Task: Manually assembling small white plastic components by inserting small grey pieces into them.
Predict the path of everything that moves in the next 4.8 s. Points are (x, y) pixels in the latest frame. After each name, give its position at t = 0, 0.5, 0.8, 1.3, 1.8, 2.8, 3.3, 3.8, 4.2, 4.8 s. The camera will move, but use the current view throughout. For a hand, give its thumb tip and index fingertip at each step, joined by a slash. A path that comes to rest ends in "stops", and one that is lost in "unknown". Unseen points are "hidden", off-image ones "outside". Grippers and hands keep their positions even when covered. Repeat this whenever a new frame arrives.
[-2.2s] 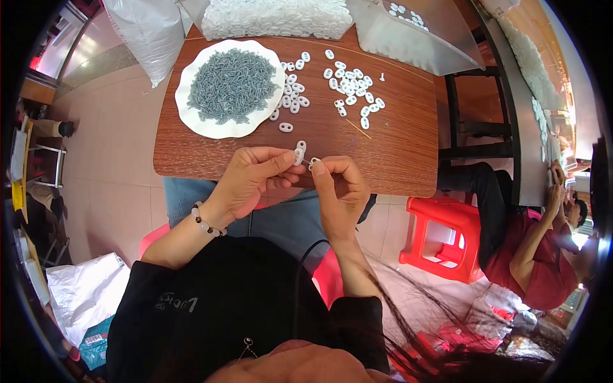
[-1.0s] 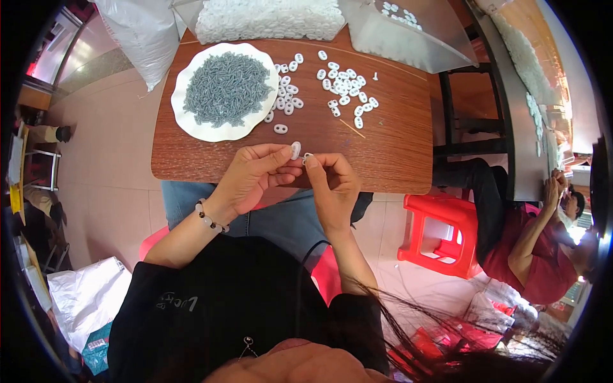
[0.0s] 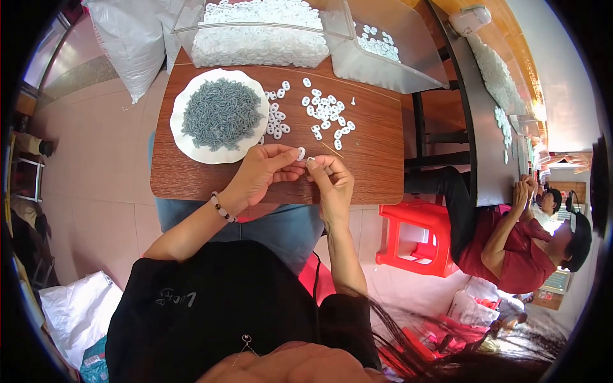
white oval two-hole plastic cap: (301, 153) (292, 154) hidden hidden hidden (256, 179) stops
white oval plastic base piece: (310, 161) (318, 154) (322, 154) hidden hidden (298, 178) (296, 181) (291, 182) stops
left hand: (294, 151)/(301, 155) (289, 152)/(295, 149) (278, 153)/(282, 159) (273, 177)/(278, 182) (272, 173)/(276, 183) (278, 175)/(282, 180) (284, 179)/(284, 179) (286, 180)/(287, 181) (284, 182)/(283, 183) (281, 181)/(283, 183)
right hand: (311, 164)/(311, 162) (321, 156)/(317, 156) (326, 154)/(324, 151) (290, 154)/(295, 152) (285, 184)/(288, 179) (300, 181)/(300, 171) (300, 183)/(299, 177) (296, 182)/(295, 180) stops

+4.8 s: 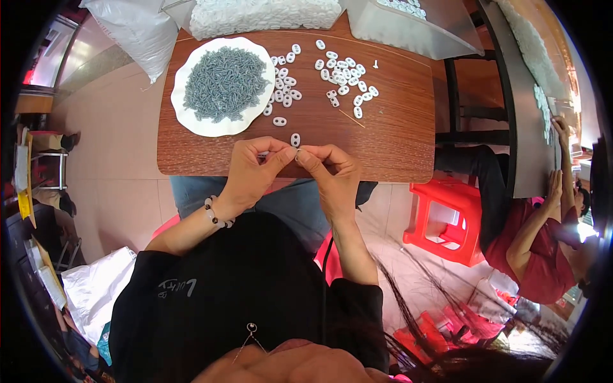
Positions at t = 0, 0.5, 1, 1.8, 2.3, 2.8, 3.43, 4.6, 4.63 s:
white oval two-hole plastic cap: (263, 154) (278, 154) (294, 154) (303, 156) (302, 156) (299, 143) (297, 145) (303, 161) (303, 161)
white oval plastic base piece: (299, 153) (303, 148) (314, 146) (308, 152) (306, 152) (314, 152) (311, 154) (311, 163) (311, 163)
small grey pin: (297, 150) (299, 147) (308, 144) hidden hidden (309, 148) (306, 152) hidden hidden
left hand: (291, 153)/(293, 155) (281, 139)/(294, 149) (288, 156)/(301, 147) (299, 155)/(309, 153) (300, 155)/(308, 151) (288, 142)/(300, 135) (286, 144)/(297, 139) (292, 157)/(301, 159) (293, 157)/(302, 161)
right hand: (303, 154)/(302, 152) (307, 151)/(307, 146) (321, 148)/(318, 143) (317, 152)/(310, 151) (312, 154)/(308, 153) (322, 151)/(320, 149) (317, 155)/(317, 152) (309, 169)/(312, 156) (309, 170)/(313, 156)

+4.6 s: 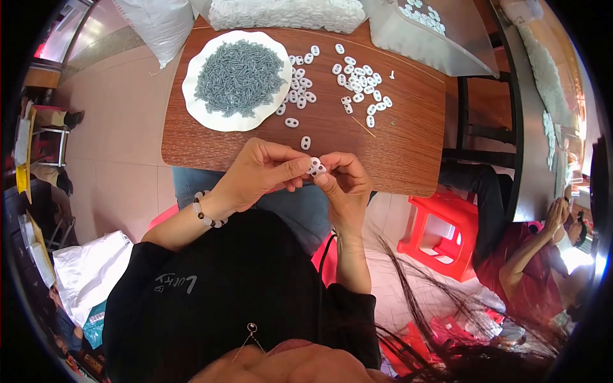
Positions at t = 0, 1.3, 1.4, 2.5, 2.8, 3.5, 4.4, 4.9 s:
white oval two-hole plastic cap: (313, 166) (311, 192) (311, 192) (313, 183) (311, 178) (316, 172) (370, 137) (371, 132)
white oval plastic base piece: (321, 169) (315, 194) (315, 194) (315, 183) (313, 179) (318, 173) (372, 139) (373, 134)
left hand: (304, 161)/(311, 165) (306, 188)/(310, 198) (306, 188)/(309, 198) (306, 179)/(313, 187) (304, 173)/(307, 185) (310, 168)/(313, 181) (353, 135)/(365, 142) (357, 130)/(369, 136)
right hand: (318, 175)/(323, 161) (314, 205)/(302, 176) (314, 205)/(302, 177) (320, 194)/(301, 165) (320, 188)/(301, 160) (321, 179)/(305, 158) (375, 150)/(371, 126) (378, 137)/(371, 119)

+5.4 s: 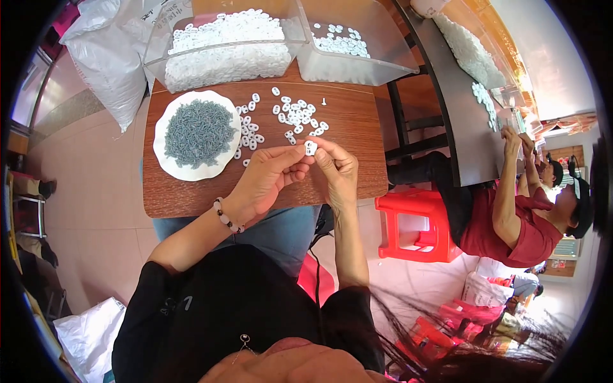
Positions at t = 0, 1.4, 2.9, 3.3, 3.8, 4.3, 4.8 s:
white oval two-hole plastic cap: (310, 148) (317, 135) hidden hidden hidden hidden hidden
white oval plastic base piece: (312, 149) (319, 135) hidden hidden hidden hidden hidden
small pile of white oval pieces: (299, 114) (299, 114) (292, 127) (278, 143) (287, 143) stops
left hand: (298, 148)/(309, 150) (309, 136)/(319, 141) (222, 190)/(224, 194) (219, 191)/(224, 194) (206, 195)/(208, 198) (194, 38)/(195, 30) (196, 61)/(197, 48)
right hand: (316, 151)/(309, 140) (322, 136)/(317, 127) (274, 109)/(274, 89) (271, 132)/(257, 119) (290, 111)/(283, 103) (359, 110)/(356, 103) (344, 114)/(340, 112)

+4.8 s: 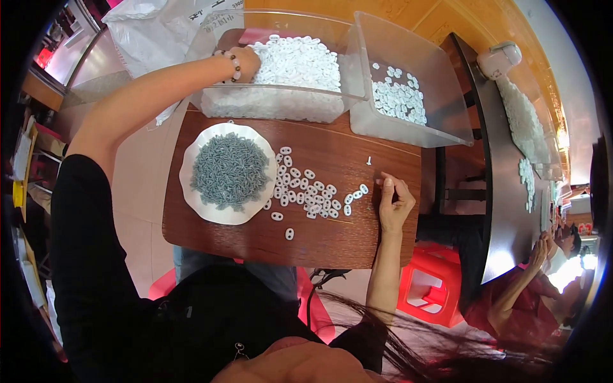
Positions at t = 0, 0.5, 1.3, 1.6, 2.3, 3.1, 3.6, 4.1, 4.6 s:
handful of white oval pieces: (254, 65) (247, 53) (322, 128) (330, 167) (327, 178) (310, 182) stops
left hand: (241, 80)/(245, 65) (247, 63)/(236, 58) (358, 138)/(335, 141) (335, 179)/(321, 172) (324, 198)/(333, 175) (308, 179)/(315, 174) (247, 183)/(247, 181) (241, 216)/(244, 212) (296, 227)/(303, 228)
right hand: (388, 178)/(384, 174) (388, 179)/(383, 177) (386, 178)/(381, 177) (353, 183)/(362, 160) (347, 181)/(352, 154) (351, 194)/(349, 183) (333, 210)/(331, 200) (329, 205)/(328, 196) (302, 232)/(308, 220)

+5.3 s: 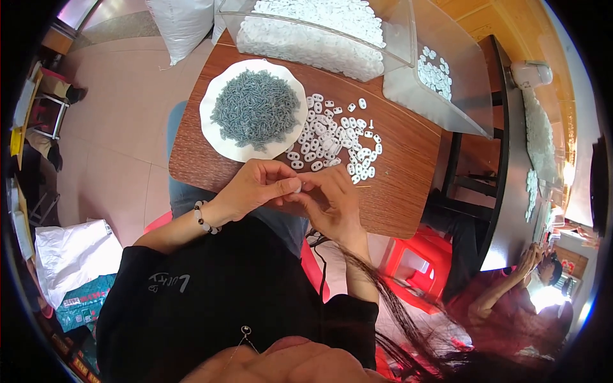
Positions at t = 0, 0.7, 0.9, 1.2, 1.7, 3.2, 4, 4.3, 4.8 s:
white oval plastic piece: (297, 188) hidden hidden hidden hidden (231, 143) hidden hidden (210, 107)
small grey pin: hidden hidden hidden hidden hidden hidden hidden (247, 124) (242, 109)
left hand: (297, 182)/(301, 187) (276, 175)/(278, 178) (276, 179)/(274, 183) (298, 208)/(299, 206) (291, 190)/(297, 196) (250, 146)/(250, 141) (246, 131)/(242, 128) (243, 125)/(242, 122) (241, 110)/(238, 110)
right hand: (299, 195)/(304, 177) (359, 162)/(357, 151) (352, 172)/(350, 163) (335, 178)/(337, 172) (335, 171)/(338, 165) (346, 180)/(351, 172) (326, 189)/(327, 183) (336, 190)/(338, 184) (370, 187)/(375, 183)

